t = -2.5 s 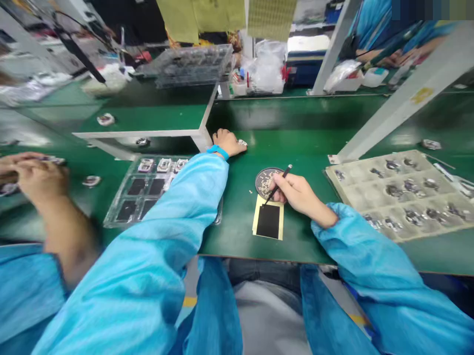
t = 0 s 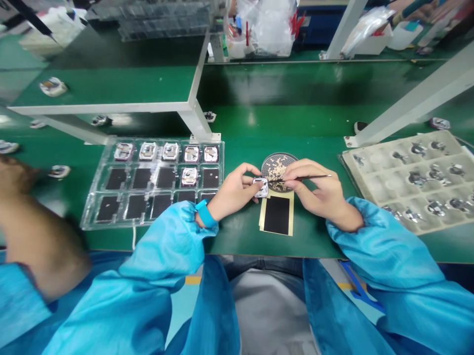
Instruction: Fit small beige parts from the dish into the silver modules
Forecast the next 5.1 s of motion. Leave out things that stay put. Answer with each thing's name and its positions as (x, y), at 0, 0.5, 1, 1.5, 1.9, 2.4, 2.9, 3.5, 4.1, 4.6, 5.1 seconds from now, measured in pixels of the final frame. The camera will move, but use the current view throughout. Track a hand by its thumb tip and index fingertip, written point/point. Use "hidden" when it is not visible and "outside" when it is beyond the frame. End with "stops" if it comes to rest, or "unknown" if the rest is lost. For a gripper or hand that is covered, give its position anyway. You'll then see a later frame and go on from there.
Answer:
black tweezers: (298, 178) (297, 180) (295, 182) (299, 174) (332, 165) (434, 172) (431, 158) (290, 166) (301, 174) (296, 173) (297, 171)
silver module with purple rim: (261, 187) (260, 188) (260, 187) (259, 182) (257, 177) (268, 186) (266, 196) (263, 199) (262, 181) stops
small circuit board: hidden hidden hidden hidden hidden hidden (418, 179) (269, 181) (268, 181) stops
left hand: (266, 183)/(259, 176) (266, 183)/(260, 176) (266, 183)/(259, 176) (265, 174)/(259, 173) (259, 168)/(257, 169) (274, 192)/(273, 169) (278, 195)/(270, 189) (277, 188)/(265, 193) (260, 179)/(267, 168) (263, 186)/(269, 167) (268, 187)/(270, 167)
right hand: (288, 183)/(285, 182) (287, 184)/(283, 185) (285, 187)/(281, 186) (290, 179)/(289, 178) (346, 147)/(323, 162) (420, 180)/(419, 167) (418, 174)/(426, 168) (277, 173)/(271, 163) (275, 186)/(277, 180) (273, 180)/(276, 190) (273, 178)/(277, 189)

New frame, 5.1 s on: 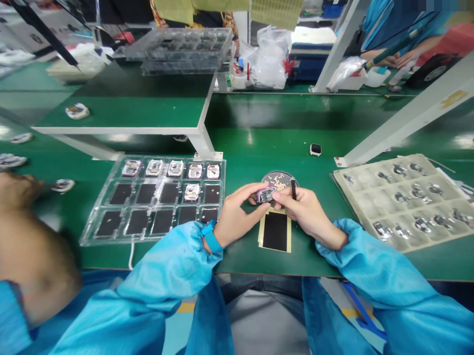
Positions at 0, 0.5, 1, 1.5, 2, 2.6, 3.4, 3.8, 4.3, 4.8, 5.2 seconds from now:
black tweezers: (293, 189) (289, 193) (292, 193) (282, 205) (283, 205) (284, 203) (296, 192) (295, 194) (295, 192) (295, 193) (293, 195)
right hand: (272, 195)/(276, 206) (268, 199)/(271, 189) (270, 200)/(275, 186) (271, 208)/(266, 198) (273, 205)/(269, 202) (274, 203)/(270, 199) (277, 199)/(284, 190) (273, 195)/(275, 201) (274, 195)/(276, 200) (274, 195)/(278, 202) (270, 199)/(273, 194)

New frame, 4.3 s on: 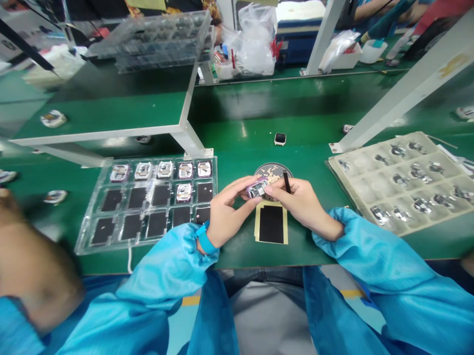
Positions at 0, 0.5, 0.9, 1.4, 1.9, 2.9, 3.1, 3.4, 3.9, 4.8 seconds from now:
black tweezers: (287, 183) (286, 185) (284, 187) (283, 191) (283, 189) (280, 184) (282, 184) (279, 193) (279, 191) (291, 179)
silver module with purple rim: (257, 188) (257, 189) (257, 190) (258, 194) (259, 192) (262, 190) (260, 191) (256, 190) (263, 192) (216, 139)
silver module with black screen: (280, 139) (280, 139) (280, 139) (280, 139) (280, 139) (280, 139) (280, 139) (280, 139) (280, 139) (253, 146)
small circuit board: (258, 189) (257, 189) (257, 191) (257, 196) (258, 194) (262, 191) (261, 192) (257, 192) (264, 193) (216, 139)
left hand: (260, 200)/(258, 180) (261, 200)/(257, 178) (262, 199)/(258, 182) (261, 197)/(262, 185) (263, 198)/(262, 186) (264, 194)/(262, 184) (261, 195)/(262, 183) (259, 196)/(263, 184) (259, 196)/(267, 184) (250, 139)/(254, 143)
right hand: (264, 189)/(268, 194) (264, 188)/(271, 195) (260, 193)/(264, 188) (261, 195)/(267, 196) (259, 196)/(266, 193) (257, 190)/(265, 189) (270, 182)/(265, 190) (266, 196)/(264, 193) (270, 192)/(265, 190) (284, 177)/(281, 183)

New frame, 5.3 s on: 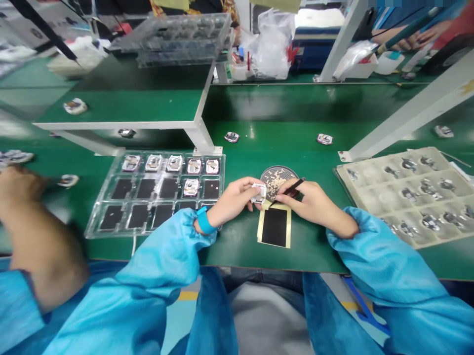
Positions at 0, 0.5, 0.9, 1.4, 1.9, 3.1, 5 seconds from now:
black tweezers: (286, 191) (286, 192) (289, 192) (308, 193) (297, 195) (296, 200) (428, 188)
silver module with black screen: (258, 193) (250, 194) (252, 199) (255, 197) (256, 198) (256, 193) (266, 200)
left hand: (264, 187)/(266, 186) (256, 197)/(263, 185) (256, 197)/(257, 196) (263, 195)/(262, 191) (263, 195)/(262, 191) (260, 190)/(262, 184) (269, 196)/(268, 188)
right hand: (277, 197)/(278, 196) (277, 198)/(279, 196) (279, 197)/(282, 197) (290, 196)/(294, 194) (280, 200)/(282, 196) (280, 205)/(278, 202) (411, 192)/(420, 192)

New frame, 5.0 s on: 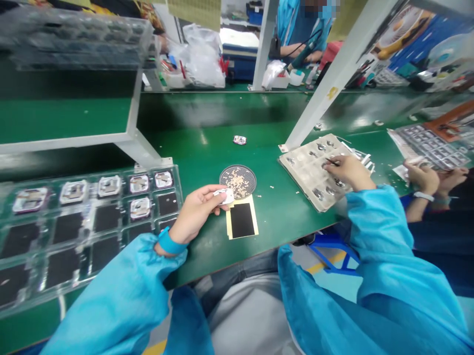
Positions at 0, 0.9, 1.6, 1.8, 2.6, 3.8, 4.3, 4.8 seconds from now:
black tweezers: (333, 162) (248, 172) (239, 184) (239, 182) (240, 182) (243, 182) stops
small circuit board: (328, 168) (236, 176) (224, 189) stops
left hand: (229, 194)/(228, 188) (224, 189)/(224, 188) (220, 189)/(222, 180) (229, 197)/(224, 180) (227, 197)/(224, 179) (227, 194)/(225, 183) stops
right hand: (326, 167)/(330, 165) (233, 177)/(231, 176) (225, 192)/(238, 202) (225, 190)/(240, 200) (227, 189)/(242, 199) (224, 191)/(226, 187) (221, 188)/(226, 187) (231, 190)/(227, 184)

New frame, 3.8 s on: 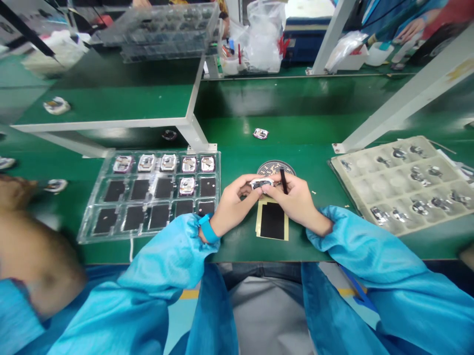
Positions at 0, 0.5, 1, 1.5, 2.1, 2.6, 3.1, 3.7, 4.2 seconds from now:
black tweezers: (284, 181) (282, 180) (286, 182) (292, 177) (279, 189) (289, 173) (297, 175) (292, 181) (283, 184)
silver module with black screen: (261, 183) (259, 184) (261, 185) (264, 187) (260, 188) (259, 188) (259, 181) (249, 124) (249, 124)
silver module with purple rim: (261, 133) (261, 133) (261, 133) (261, 133) (261, 133) (261, 133) (261, 133) (235, 132) (254, 183)
small circuit board: (261, 184) (259, 185) (262, 186) (265, 188) (260, 189) (261, 189) (260, 182) (249, 124) (249, 124)
left hand: (264, 190)/(263, 178) (262, 187)/(262, 178) (260, 189)/(264, 178) (261, 190)/(266, 180) (258, 191)/(266, 180) (256, 190)/(263, 180) (256, 182)/(262, 176) (241, 138)/(229, 132) (259, 194)/(252, 172)
right hand: (262, 187)/(263, 183) (260, 184)/(264, 182) (269, 187)/(266, 180) (274, 179)/(271, 181) (268, 192)/(265, 188) (280, 174)/(276, 172) (286, 173)/(279, 175) (289, 173)/(285, 185) (275, 187)/(277, 186)

